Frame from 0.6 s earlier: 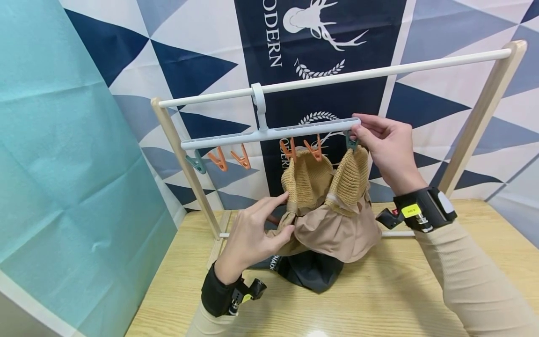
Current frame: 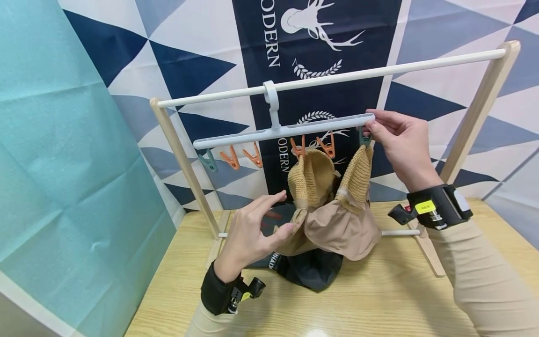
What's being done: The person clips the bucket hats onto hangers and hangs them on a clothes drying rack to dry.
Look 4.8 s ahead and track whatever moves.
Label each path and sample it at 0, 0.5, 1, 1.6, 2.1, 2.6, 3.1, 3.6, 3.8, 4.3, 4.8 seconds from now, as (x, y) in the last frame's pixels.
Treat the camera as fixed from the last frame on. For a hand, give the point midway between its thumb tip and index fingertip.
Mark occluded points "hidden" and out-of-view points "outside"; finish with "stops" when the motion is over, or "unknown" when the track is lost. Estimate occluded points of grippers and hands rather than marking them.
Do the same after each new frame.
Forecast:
light blue clip hanger: (279, 132) (306, 129) (330, 127) (321, 130) (310, 129) stops
straw hat with khaki brim: (307, 197) (331, 201) (357, 201) (343, 206) (336, 208) (336, 209) (329, 207) stops
straw hat with pinkish-beige brim: (349, 204) (378, 202) (417, 199) (393, 211) (384, 223) (382, 226) (408, 256) stops
left hand: (298, 209) (293, 203) (292, 202) (289, 202) (288, 201) (287, 200) (288, 200) (287, 200) (288, 201) stops
right hand: (375, 116) (407, 110) (435, 108) (421, 123) (397, 139) (397, 143) (421, 156) (415, 172) (392, 185) (344, 214) (357, 213)

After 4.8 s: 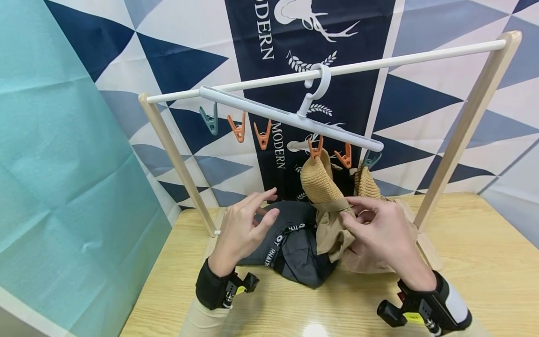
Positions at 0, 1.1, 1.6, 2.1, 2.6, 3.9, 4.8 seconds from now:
straw hat with khaki brim: (328, 201) (362, 195) (362, 197) (362, 197) (362, 197) (368, 195) (368, 194)
dark gray bucket hat: (291, 241) (291, 241) (291, 241) (306, 236) (306, 236) (310, 228) (300, 208)
left hand: (286, 199) (297, 214) (274, 217) (279, 226) (279, 228) (269, 212) (252, 201)
right hand: (354, 208) (401, 188) (401, 189) (400, 188) (400, 189) (408, 185) (409, 184)

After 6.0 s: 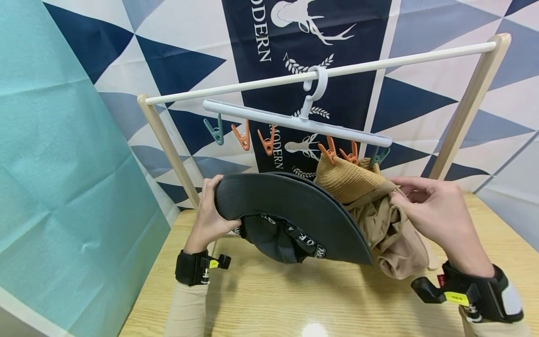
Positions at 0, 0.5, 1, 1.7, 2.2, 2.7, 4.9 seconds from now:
straw hat with khaki brim: (362, 197) (354, 194) (334, 185) (325, 182) stops
dark gray bucket hat: (286, 218) (297, 227) (303, 232) (307, 239) (309, 242) (314, 242) (301, 224)
left hand: (242, 197) (243, 198) (245, 200) (250, 203) (256, 206) (264, 207) (245, 199)
right hand: (402, 187) (391, 193) (367, 207) (383, 197) (363, 226) (353, 234) (363, 228)

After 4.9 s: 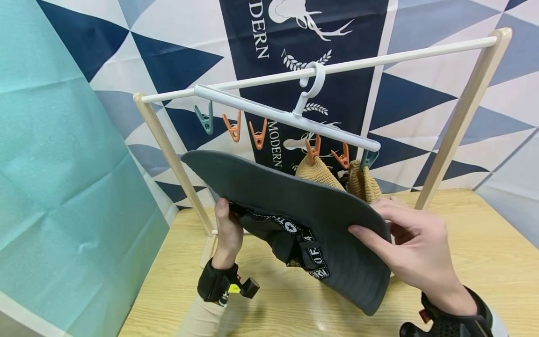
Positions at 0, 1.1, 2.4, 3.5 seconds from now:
dark gray bucket hat: (299, 223) (286, 223) (303, 237) (329, 195)
left hand: (243, 197) (230, 187) (275, 220) (247, 184)
right hand: (362, 227) (359, 239) (346, 237) (380, 215)

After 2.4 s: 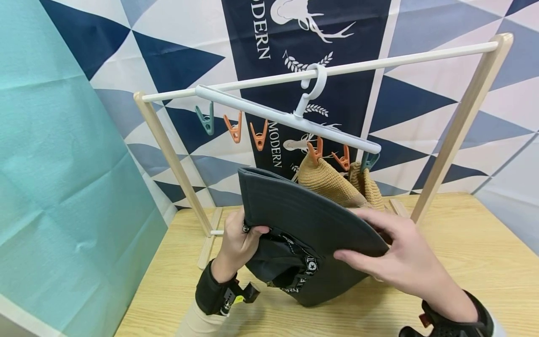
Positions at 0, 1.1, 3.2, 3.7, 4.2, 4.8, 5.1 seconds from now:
dark gray bucket hat: (303, 239) (330, 197) (316, 230) (318, 231) (326, 224) (321, 223) (317, 225)
left hand: (275, 221) (247, 185) (250, 195) (255, 202) (243, 193) (252, 200) (250, 202)
right hand: (346, 239) (380, 218) unknown

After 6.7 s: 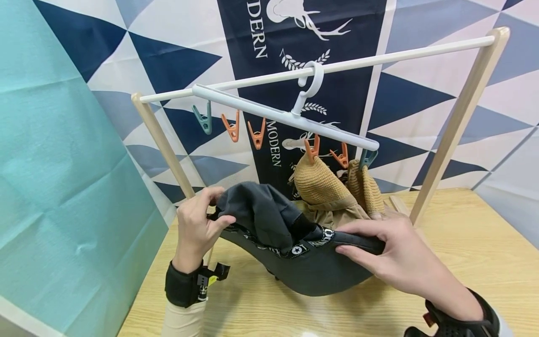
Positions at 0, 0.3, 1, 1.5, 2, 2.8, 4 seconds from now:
dark gray bucket hat: (288, 242) (290, 241) (282, 244) (241, 227) (228, 218) (213, 207) (237, 206)
left hand: (238, 206) (246, 208) (237, 205) (199, 197) (186, 194) (180, 189) (206, 189)
right hand: (341, 244) (340, 243) (338, 243) (369, 219) (367, 222) (365, 225) (372, 218)

